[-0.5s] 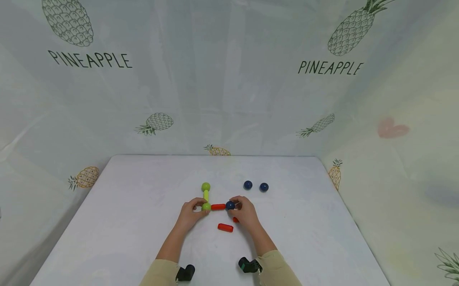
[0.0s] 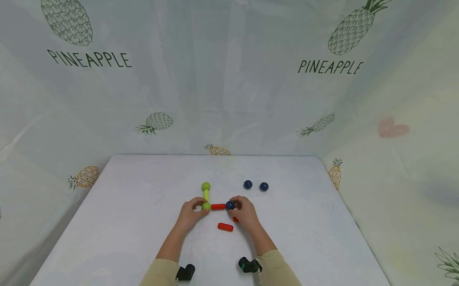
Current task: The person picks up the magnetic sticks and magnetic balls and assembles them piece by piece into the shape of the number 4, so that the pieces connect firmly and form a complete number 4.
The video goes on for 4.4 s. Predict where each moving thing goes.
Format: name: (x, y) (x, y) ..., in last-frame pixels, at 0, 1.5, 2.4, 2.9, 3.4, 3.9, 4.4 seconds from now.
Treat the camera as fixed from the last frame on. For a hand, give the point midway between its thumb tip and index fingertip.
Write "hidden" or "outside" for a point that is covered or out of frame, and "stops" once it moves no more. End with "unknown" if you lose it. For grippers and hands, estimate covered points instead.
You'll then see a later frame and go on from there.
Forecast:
red magnetic stick: (236, 219) (236, 219) (236, 219) (240, 218) (240, 218) (240, 215) (240, 205)
right hand: (230, 209) (236, 213) (236, 221) (236, 223) (237, 223) (237, 219) (236, 208)

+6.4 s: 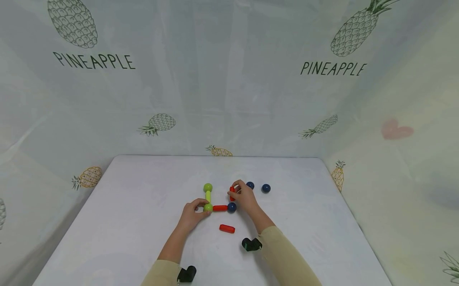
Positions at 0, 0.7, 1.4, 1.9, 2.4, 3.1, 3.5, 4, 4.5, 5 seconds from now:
dark blue magnetic ball: (250, 186) (250, 186) (250, 186) (250, 186) (250, 186) (250, 186) (250, 186) (250, 185) (246, 184) (241, 182)
right hand: (231, 192) (229, 193) (233, 190) (239, 187) (246, 186) (249, 187) (249, 187) (250, 187) (246, 185) (241, 183)

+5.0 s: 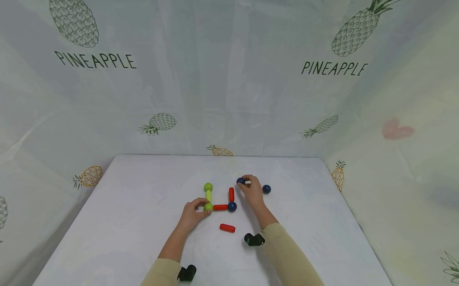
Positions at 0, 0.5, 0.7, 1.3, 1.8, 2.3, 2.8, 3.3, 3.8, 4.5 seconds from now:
dark blue magnetic ball: (241, 182) (236, 181) (234, 181) (232, 183) stops
right hand: (241, 182) (237, 181) (235, 181) (233, 182) (232, 183) (231, 183) (231, 184) (230, 185) (233, 185) (238, 192)

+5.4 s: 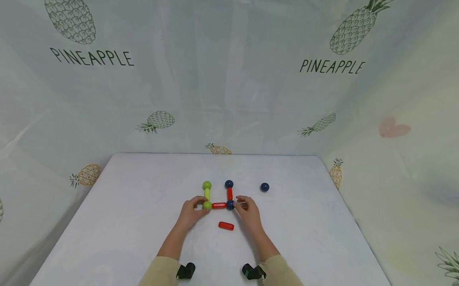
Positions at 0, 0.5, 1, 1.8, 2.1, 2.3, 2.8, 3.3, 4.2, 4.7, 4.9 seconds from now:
red magnetic stick: (226, 226) (226, 226) (226, 226) (226, 225) (226, 225) (227, 225) (228, 223) (231, 220) stops
right hand: (236, 203) (233, 210) (228, 219) (225, 227) (225, 228) (224, 229) (226, 228) (230, 224) (232, 218) stops

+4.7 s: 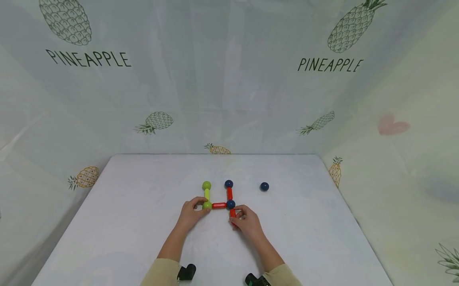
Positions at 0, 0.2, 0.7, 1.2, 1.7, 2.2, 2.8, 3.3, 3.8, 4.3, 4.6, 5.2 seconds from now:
right hand: (232, 217) (232, 217) (232, 218) (231, 217) (231, 218) (237, 214) (248, 202) (258, 194) (263, 189) stops

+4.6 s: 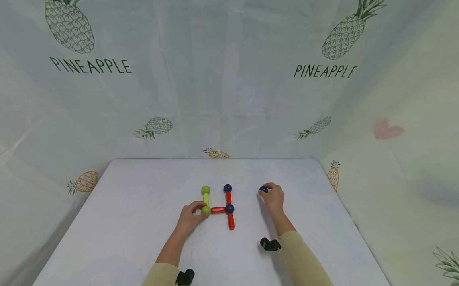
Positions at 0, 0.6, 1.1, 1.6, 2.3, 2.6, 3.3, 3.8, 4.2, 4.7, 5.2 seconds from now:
dark blue magnetic ball: (263, 190) (263, 189) (262, 190) (255, 194) (247, 203) (245, 207) (242, 216) (239, 223) (238, 225) (237, 230) (236, 233)
right hand: (264, 191) (264, 191) (263, 192) (255, 196) (248, 204) (245, 207) (242, 219) (239, 226) (238, 229) (238, 232) (236, 235)

